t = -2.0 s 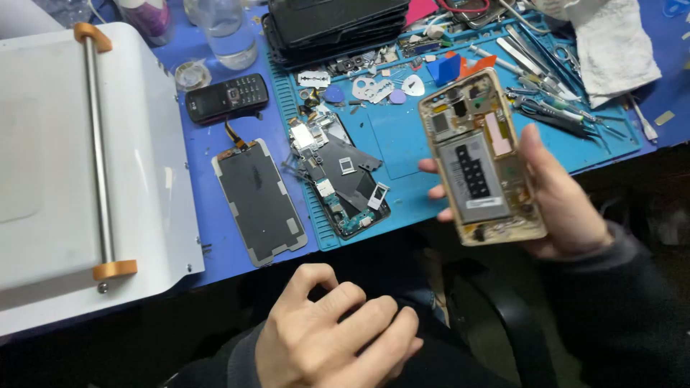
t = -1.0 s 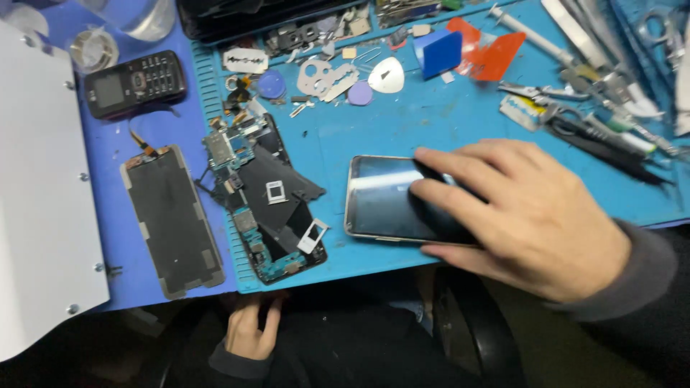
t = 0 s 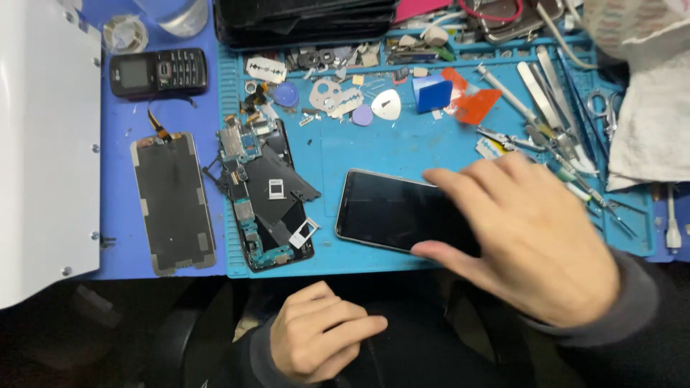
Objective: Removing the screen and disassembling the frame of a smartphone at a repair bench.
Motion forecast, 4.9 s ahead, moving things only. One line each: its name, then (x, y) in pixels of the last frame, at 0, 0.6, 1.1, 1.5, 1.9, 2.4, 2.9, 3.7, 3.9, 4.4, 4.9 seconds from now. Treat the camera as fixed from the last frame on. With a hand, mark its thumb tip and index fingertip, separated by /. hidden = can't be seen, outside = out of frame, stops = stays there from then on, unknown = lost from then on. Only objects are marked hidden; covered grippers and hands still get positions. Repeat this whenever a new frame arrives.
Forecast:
gold-framed smartphone with black screen: (410, 213) (413, 213) (326, 272) (367, 291) (337, 273) (326, 218) (334, 206) (337, 208) (330, 203) (358, 204) (375, 209)
razor blade with yellow tape: (488, 149) (488, 149) (488, 149) (488, 149) (488, 149) (477, 144) (491, 167) (506, 191) (494, 195) (473, 170) (440, 132)
left hand: (358, 341)/(380, 322) (324, 326)/(294, 300) (213, 284)/(302, 154) (333, 235)/(339, 200) (337, 236)/(314, 186) (168, 232)/(255, 139) (184, 219)/(215, 133) (225, 199)/(223, 116) (229, 186)/(232, 110) (257, 172)/(301, 116) (297, 163)/(343, 120)
right hand: (421, 248)/(432, 171) (399, 262)/(404, 171) (319, 287)/(341, 174) (493, 318)/(479, 174) (537, 166)/(540, 142) (482, 154)/(495, 145) (500, 143)/(500, 132) (514, 221)/(515, 205) (496, 213)/(505, 209) (498, 223)/(486, 206) (458, 138)/(461, 97)

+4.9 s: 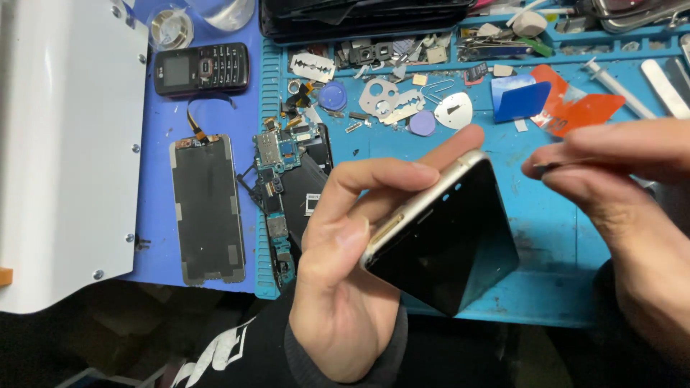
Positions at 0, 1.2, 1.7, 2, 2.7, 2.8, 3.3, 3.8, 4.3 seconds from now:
gold-framed smartphone with black screen: (444, 237) (462, 253) (457, 244) (442, 246) (380, 270) (349, 267) (318, 260) (335, 265) (341, 265)
razor blade with yellow tape: (548, 167) hidden hidden hidden (605, 247) (590, 249) (516, 211) (460, 194) (441, 214)
left hand: (365, 235)/(429, 177) (327, 233)/(458, 210) (324, 224)/(454, 183) (320, 222)/(443, 182) (173, 307)/(289, 194) (157, 327)/(280, 205) (237, 262)/(312, 195) (266, 304)/(351, 221) (272, 311)/(353, 222)
right hand: (575, 178)/(588, 124) (594, 217)/(593, 186) (596, 286)/(561, 221) (611, 271)/(607, 266) (601, 260)/(624, 238) (597, 260)/(617, 241) (534, 221)/(529, 203) (502, 196)/(488, 172) (483, 218)/(473, 193)

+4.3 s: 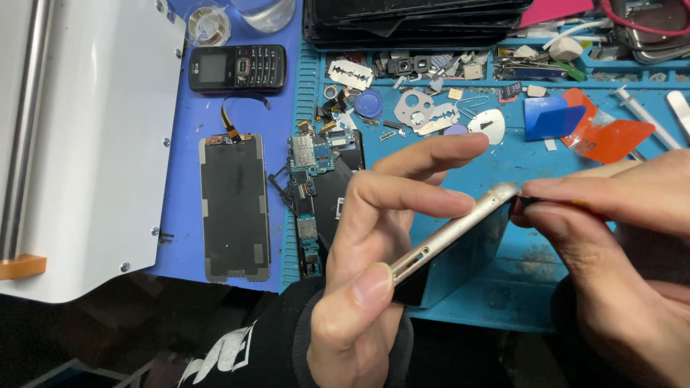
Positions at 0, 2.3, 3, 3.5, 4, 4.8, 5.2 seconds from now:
gold-framed smartphone with black screen: (455, 242) (462, 239) (472, 237) (485, 228) (465, 230) (429, 224) (438, 227)
razor blade with yellow tape: (542, 200) (526, 216) (514, 231) (519, 238) (510, 244) (506, 246) (501, 247)
left hand: (391, 283)/(456, 205) (413, 236)/(475, 175) (418, 231)/(483, 200) (417, 225)/(463, 163) (416, 210)/(409, 112) (382, 208)/(340, 93) (380, 208)/(387, 120)
right hand: (536, 216)/(528, 191) (525, 238)/(531, 206) (524, 246)/(523, 225) (521, 254)/(524, 231) (518, 263)/(524, 245) (520, 261)/(517, 245) (514, 267)/(517, 251)

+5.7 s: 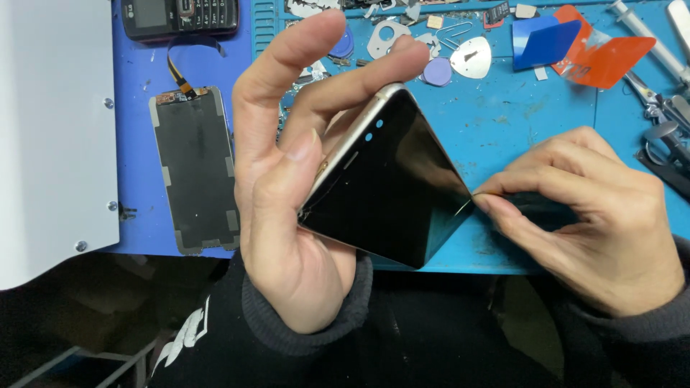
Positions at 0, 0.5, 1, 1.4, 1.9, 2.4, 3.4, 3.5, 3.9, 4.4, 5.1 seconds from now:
gold-framed smartphone with black screen: (388, 183) (381, 188) (397, 203) (403, 203) (406, 193) (404, 196) (383, 191) (382, 186) (383, 186) (381, 179) (400, 178)
left hand: (312, 150)/(323, 29) (319, 167)/(351, 119) (331, 180)/(357, 160) (350, 220)/(361, 161) (335, 219)/(360, 153) (339, 222)/(367, 166) (304, 230)/(360, 104) (291, 229)/(401, 105) unknown

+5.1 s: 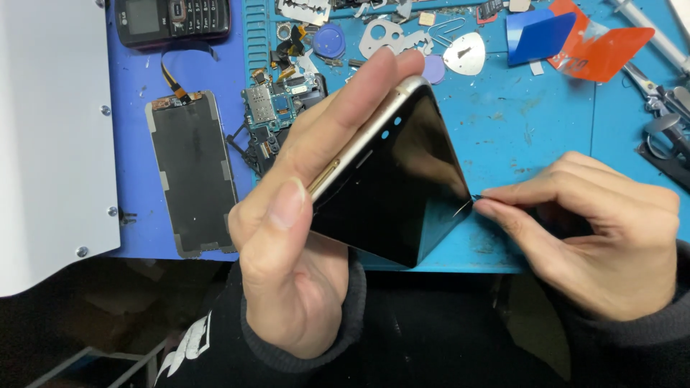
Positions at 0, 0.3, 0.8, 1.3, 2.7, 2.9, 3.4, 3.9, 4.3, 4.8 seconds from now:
gold-framed smartphone with black screen: (394, 178) (395, 181) (390, 197) (382, 209) (386, 266) (384, 270) (399, 281) (422, 300) (431, 301) (446, 278)
razor blade with yellow tape: (478, 197) (479, 197) (474, 192) (488, 181) (491, 171) (494, 165) (514, 183) (536, 203) (559, 199) (585, 195)
left hand: (303, 196)/(380, 65) (302, 209)/(396, 66) (303, 222)/(364, 138) (301, 223)/(367, 154) (329, 276)/(388, 226) (321, 277)/(393, 231) (343, 287)/(422, 257) (354, 285)/(473, 259) (313, 274)/(513, 201) (354, 261)/(517, 194)
right hand: (484, 209)/(496, 199) (488, 209)/(498, 196) (486, 198)/(488, 190) (478, 190)/(488, 184) (475, 187)/(490, 172) (477, 179)/(495, 172) unknown

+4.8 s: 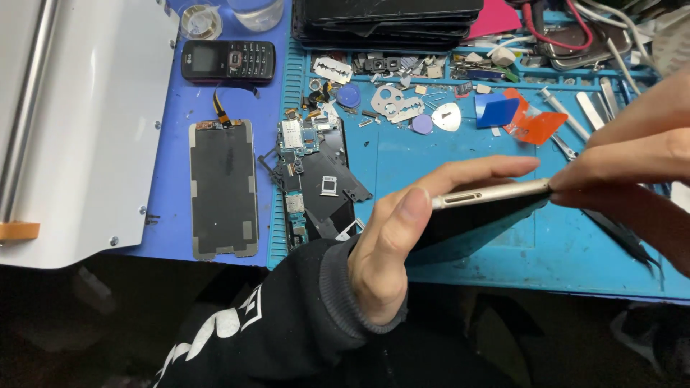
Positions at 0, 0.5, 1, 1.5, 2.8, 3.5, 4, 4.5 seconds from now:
gold-framed smartphone with black screen: (480, 216) (489, 222) (488, 225) (479, 229) (621, 241) (618, 251) (605, 255) (587, 261)
razor blade with yellow tape: (552, 191) hidden hidden hidden outside outside (681, 301) (679, 304)
left hand: (425, 197)/(517, 168) (443, 196)/(531, 191) (449, 188)/(537, 188) (450, 202)/(537, 190) (563, 290)/(580, 179) (562, 298)/(625, 186) (605, 321)/(644, 208) (601, 324)/(641, 225)
right hand: (567, 202)/(554, 187) (577, 209)/(570, 202) (572, 214)/(563, 183) (544, 214)/(545, 198) outside outside outside (675, 318)/(677, 290)

